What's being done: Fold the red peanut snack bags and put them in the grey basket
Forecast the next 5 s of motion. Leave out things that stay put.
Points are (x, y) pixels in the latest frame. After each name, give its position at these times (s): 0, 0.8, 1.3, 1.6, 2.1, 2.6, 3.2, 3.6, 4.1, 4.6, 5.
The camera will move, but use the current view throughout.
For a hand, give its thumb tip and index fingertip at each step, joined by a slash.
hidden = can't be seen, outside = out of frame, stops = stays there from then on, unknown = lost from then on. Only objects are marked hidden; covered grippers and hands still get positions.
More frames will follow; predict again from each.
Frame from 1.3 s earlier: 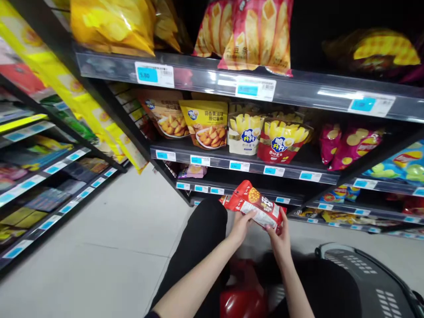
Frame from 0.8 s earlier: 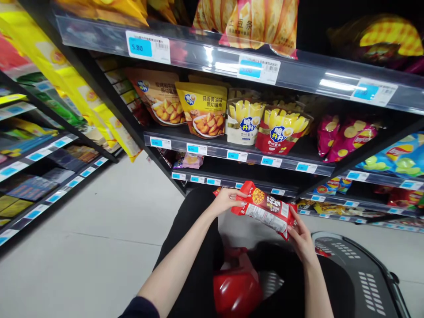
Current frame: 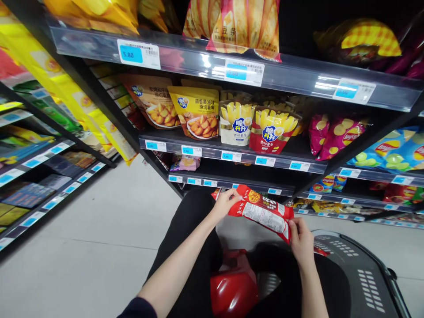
red peanut snack bag: (262, 212) (264, 221) (264, 228) (263, 230) (260, 234) (251, 249) (255, 252) (255, 253) (270, 245) (280, 243) (282, 238)
left hand: (242, 198)/(240, 201) (250, 217)/(253, 211) (253, 226)/(262, 216) (253, 222)/(257, 218) (251, 218)/(253, 224) (260, 232)/(261, 236) (264, 231)/(261, 236) (263, 232)/(262, 235) (268, 245)/(270, 228) (264, 241)/(269, 231) (262, 236)/(264, 234)
right hand: (291, 222)/(290, 226) (291, 222)/(291, 226) (285, 223)/(286, 228) (282, 225)/(282, 229) (281, 225)/(283, 235) (269, 231)/(273, 239) (272, 228)/(275, 237) (270, 228)/(272, 235) (281, 224)/(282, 222) (298, 223)/(297, 221) (301, 222)/(299, 222)

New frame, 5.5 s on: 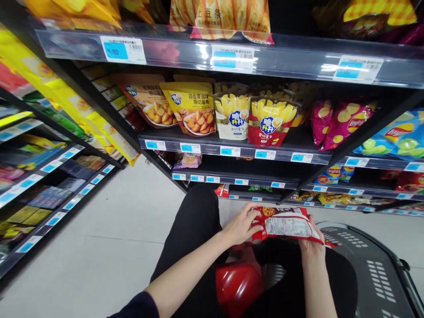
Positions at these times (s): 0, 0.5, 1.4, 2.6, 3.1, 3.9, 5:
red peanut snack bag: (286, 224) (287, 230) (287, 230) (268, 209) (257, 210) (279, 207) (266, 211)
left hand: (262, 227)/(263, 220) (261, 223)/(262, 228) (262, 221)/(262, 223) (246, 194)/(244, 196) (256, 210)/(258, 207) (259, 206)/(258, 206) (243, 190)/(240, 193)
right hand: (309, 215)/(304, 212) (305, 214)/(304, 211) (310, 213)/(308, 211) (296, 213)/(292, 216) (259, 219)/(259, 211) (305, 210)/(302, 209) (289, 214)/(284, 219)

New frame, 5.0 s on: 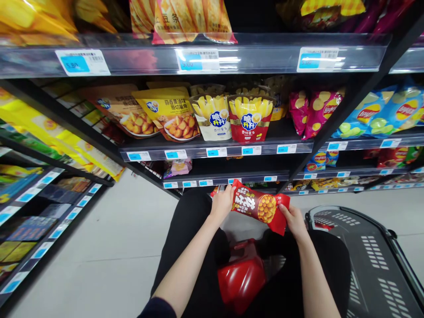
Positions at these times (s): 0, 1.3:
red peanut snack bag: (258, 206) (262, 195)
left hand: (233, 189)/(232, 192) (238, 196)/(240, 187)
right hand: (280, 205)/(276, 211) (286, 204)/(292, 192)

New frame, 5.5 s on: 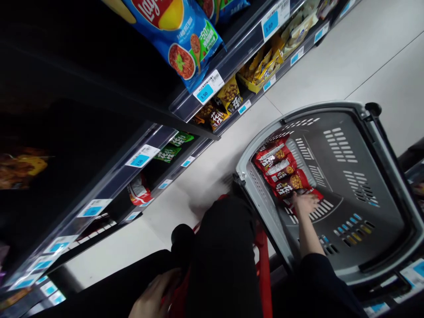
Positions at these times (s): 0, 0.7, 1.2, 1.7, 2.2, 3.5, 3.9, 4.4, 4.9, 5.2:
red peanut snack bag: (306, 197) (305, 212) stops
red peanut snack bag: (280, 170) (282, 169) (307, 172) hidden hidden outside outside outside outside outside
left hand: (173, 285)/(180, 272) (173, 285)/(181, 272) (172, 281)/(176, 263) unknown
right hand: (292, 190)/(308, 193) (275, 167)/(290, 173) (290, 185)/(313, 172) unknown

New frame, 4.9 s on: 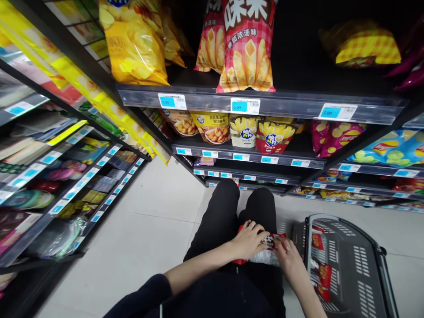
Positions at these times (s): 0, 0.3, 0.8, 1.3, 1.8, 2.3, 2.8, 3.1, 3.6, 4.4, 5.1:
red peanut snack bag: (265, 249) (265, 249) (266, 252) (268, 250) (270, 253) (267, 255) (274, 249) (265, 236) (236, 192) stops
left hand: (267, 246)/(269, 234) (268, 248)/(271, 236) (271, 251)/(272, 241) (274, 252)/(280, 246) (289, 249)/(286, 249) (279, 258)/(279, 241) (249, 244)/(254, 233) (236, 234)/(242, 220) (214, 189)/(214, 192) (218, 192)/(220, 188) (215, 189)/(216, 188)
right hand: (276, 249)/(270, 240) (285, 257)/(275, 243) (286, 245)/(275, 237) (290, 255)/(286, 254) (296, 259)/(291, 259) (290, 252)/(284, 253) (304, 244)/(299, 238) (300, 231)/(295, 225) (260, 193)/(256, 196) (250, 200)/(256, 194) (254, 199)/(256, 200)

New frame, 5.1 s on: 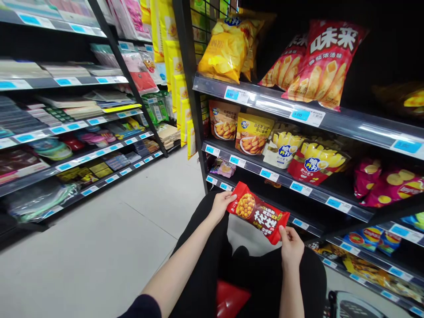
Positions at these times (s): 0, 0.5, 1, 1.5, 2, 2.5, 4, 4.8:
red peanut snack bag: (258, 213) (257, 212) (250, 209) (259, 230) (272, 216) (267, 219) (269, 218) (266, 222)
left hand: (237, 195)/(237, 196) (239, 197)/(238, 197) (248, 207)/(255, 210) (240, 228)/(259, 226) (251, 208)/(255, 205) (246, 201)/(246, 208) (245, 206)/(246, 203) (251, 221)/(252, 202)
right hand: (280, 226)/(279, 230) (278, 224)/(277, 231) (247, 229)/(242, 228) (290, 226)/(287, 217) (295, 227)/(297, 228) (289, 225)/(288, 225) (292, 227)/(296, 226) (292, 228)/(290, 219)

